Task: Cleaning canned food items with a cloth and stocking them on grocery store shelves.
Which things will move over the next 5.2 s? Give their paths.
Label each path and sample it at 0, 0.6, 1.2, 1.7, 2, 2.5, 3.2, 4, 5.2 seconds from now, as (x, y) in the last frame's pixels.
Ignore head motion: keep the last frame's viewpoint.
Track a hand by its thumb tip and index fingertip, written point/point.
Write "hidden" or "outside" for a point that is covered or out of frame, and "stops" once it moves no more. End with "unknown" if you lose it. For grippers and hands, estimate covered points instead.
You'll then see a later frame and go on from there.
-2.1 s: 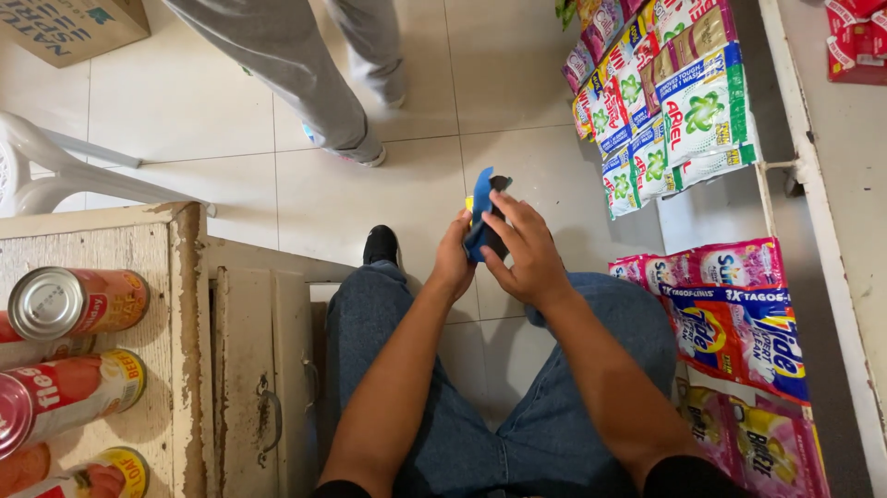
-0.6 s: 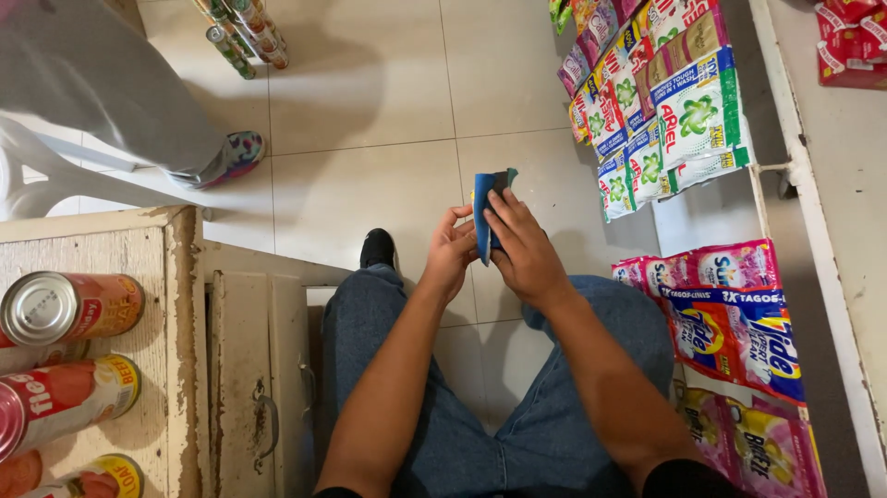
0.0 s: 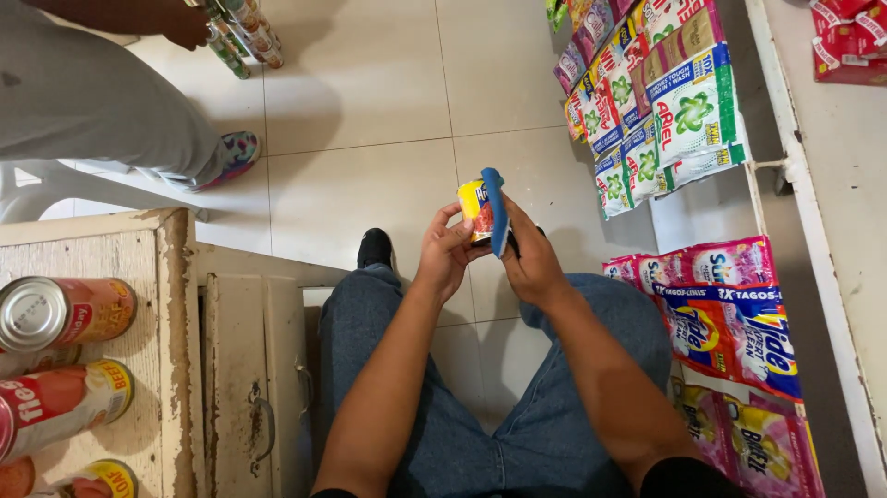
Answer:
small food can with yellow and red label: (477, 210) (471, 210) (481, 217) (485, 220) (480, 216) (479, 219) (475, 218) (462, 208) (469, 227)
blue cleaning cloth: (496, 212) (485, 217) (502, 205) (509, 209) (499, 216) (491, 201) (489, 211) (476, 192) (479, 209)
left hand: (467, 219)/(468, 203) (473, 226)/(472, 208) (472, 227)/(472, 206) (480, 233)/(474, 207) (476, 228)/(470, 204) (481, 231)/(477, 207) (483, 230)/(475, 209) (474, 225)/(462, 201) (466, 224)/(470, 207)
right hand: (499, 239)/(500, 197) (481, 249)/(483, 219) (503, 231)/(507, 203) (509, 229)/(519, 207) (497, 236)/(495, 217) (476, 255)/(481, 208) (476, 258)/(499, 198) (478, 256)/(483, 218) (485, 252)/(481, 213)

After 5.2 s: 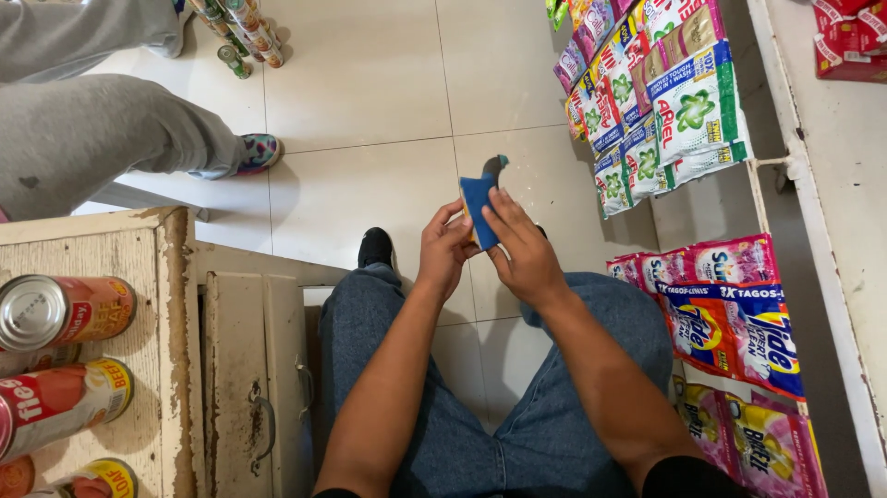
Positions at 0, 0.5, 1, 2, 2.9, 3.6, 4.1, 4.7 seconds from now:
small food can with yellow and red label: (470, 221) (481, 225) (471, 214) (450, 194) (463, 210) (447, 199) (460, 209) (477, 222)
blue cleaning cloth: (481, 202) (490, 197) (474, 204) (467, 193) (475, 192) (462, 196) (481, 198) (488, 202)
left hand: (467, 217)/(471, 200) (481, 225)/(478, 200) (467, 228)/(467, 199) (453, 212)/(446, 191) (467, 226)/(458, 194) (459, 222)/(447, 192) (470, 219)/(467, 197) (472, 226)/(470, 204)
right hand: (487, 245)/(483, 206) (483, 247)/(491, 197) (492, 244)/(484, 228) (468, 261)/(470, 210) (468, 257)/(475, 205) (461, 261)/(466, 210) (472, 252)/(484, 199) (475, 250)/(486, 196)

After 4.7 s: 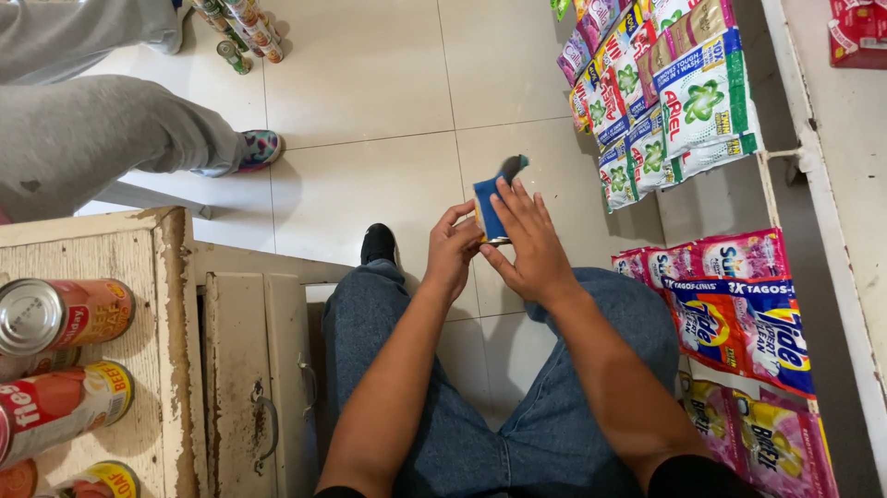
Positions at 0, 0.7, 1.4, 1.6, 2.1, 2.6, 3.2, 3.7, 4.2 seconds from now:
small food can with yellow and red label: (482, 221) (470, 213) (475, 212) (476, 212) (460, 199) (499, 221) (477, 205) (465, 199) (492, 217)
blue cleaning cloth: (493, 202) (484, 196) (464, 197) (490, 194) (478, 202) (518, 183) (498, 197) (482, 200) (513, 188)
left hand: (478, 225)/(476, 203) (471, 223)/(468, 199) (452, 209)/(454, 198) (476, 217)/(479, 204) (455, 208)/(463, 200) (489, 225)/(492, 212) (472, 219)/(472, 202) (459, 213)/(463, 202) (488, 223)/(486, 209)
right hand: (481, 250)/(491, 195) (475, 257)/(483, 204) (470, 264)/(471, 218) (483, 250)/(491, 199) (477, 260)/(481, 212) (493, 241)/(509, 193) (480, 257)/(488, 207) (471, 267)/(476, 217) (488, 246)/(505, 197)

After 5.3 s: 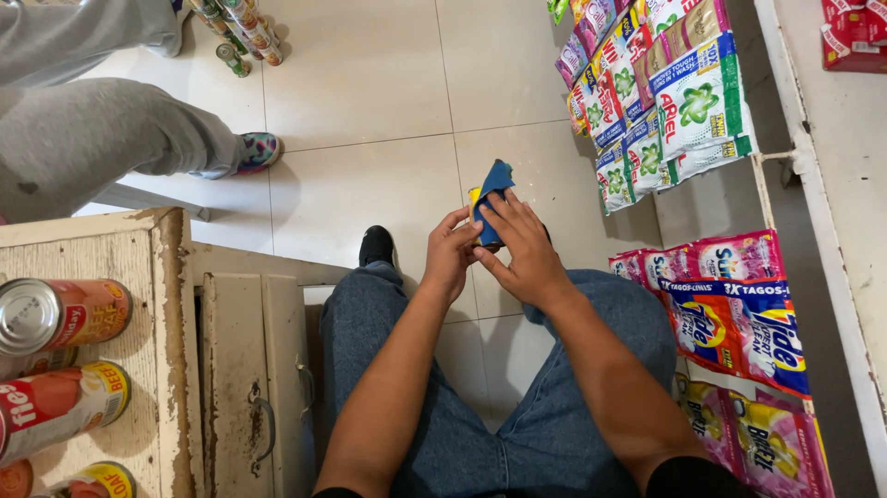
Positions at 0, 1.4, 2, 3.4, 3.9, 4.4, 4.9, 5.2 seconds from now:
small food can with yellow and red label: (477, 210) (479, 215) (468, 205) (481, 223) (473, 240) (475, 235) (469, 223) (466, 217)
blue cleaning cloth: (493, 196) (496, 189) (485, 205) (496, 194) (489, 206) (489, 210) (484, 213) (493, 221)
right hand: (477, 251)/(483, 207) (484, 249)/(488, 202) (477, 263)/(477, 216) (475, 261)/(483, 205) (474, 261)/(476, 214) (482, 256)/(478, 227) (486, 256)/(484, 240) (477, 256)/(483, 209)

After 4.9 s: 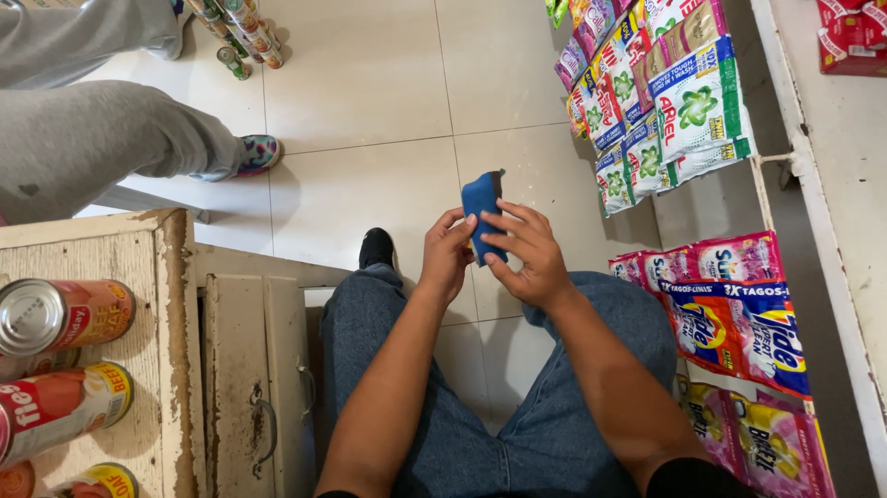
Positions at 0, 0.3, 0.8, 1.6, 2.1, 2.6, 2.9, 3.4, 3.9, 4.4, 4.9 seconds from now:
small food can with yellow and red label: (469, 223) (466, 217) (460, 206) (480, 214) (463, 205) (474, 214) (464, 205) (470, 212) (471, 207) (464, 209) (471, 207)
blue cleaning cloth: (484, 213) (493, 222) (477, 225) (496, 219) (478, 226) (494, 214) (484, 225) (485, 200) (487, 234) (479, 241) (480, 241)
right hand: (486, 256)/(484, 240) (477, 257)/(483, 209) (465, 264)/(472, 212) (477, 251)/(499, 190) (469, 264)/(479, 209) (475, 257)/(487, 202) (473, 262)/(481, 210) (471, 261)/(480, 210) (467, 263)/(468, 236) (469, 266)/(471, 245) (473, 260)/(473, 231)

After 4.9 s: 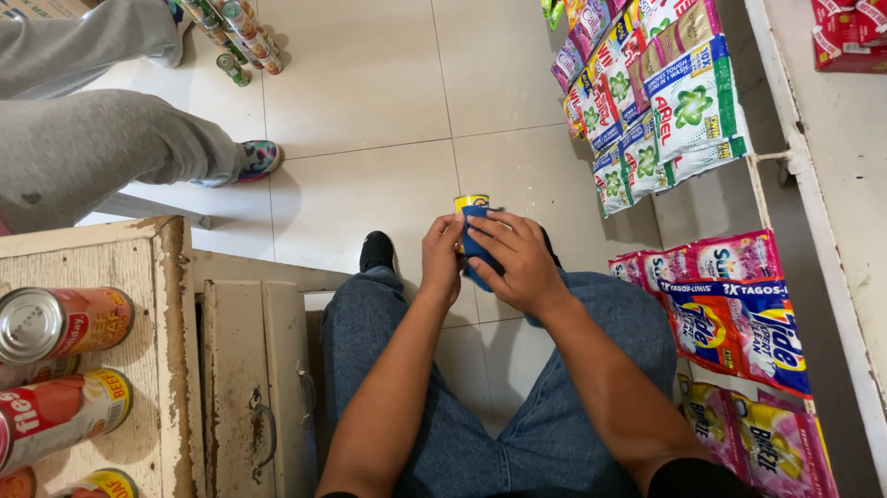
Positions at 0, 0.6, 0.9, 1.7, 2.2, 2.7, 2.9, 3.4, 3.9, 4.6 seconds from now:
small food can with yellow and red label: (471, 210) (466, 221) (461, 221) (463, 217) (456, 231) (463, 216) (464, 213) (465, 211) (454, 225) (459, 209)
right hand: (473, 262)/(472, 234) (468, 258)/(480, 204) (469, 262)/(471, 211) (479, 266)/(458, 239) (464, 268)/(465, 212) (480, 265)/(457, 238) (475, 265)/(457, 232) (478, 265)/(456, 233) (471, 266)/(461, 218) (466, 273)/(463, 221)

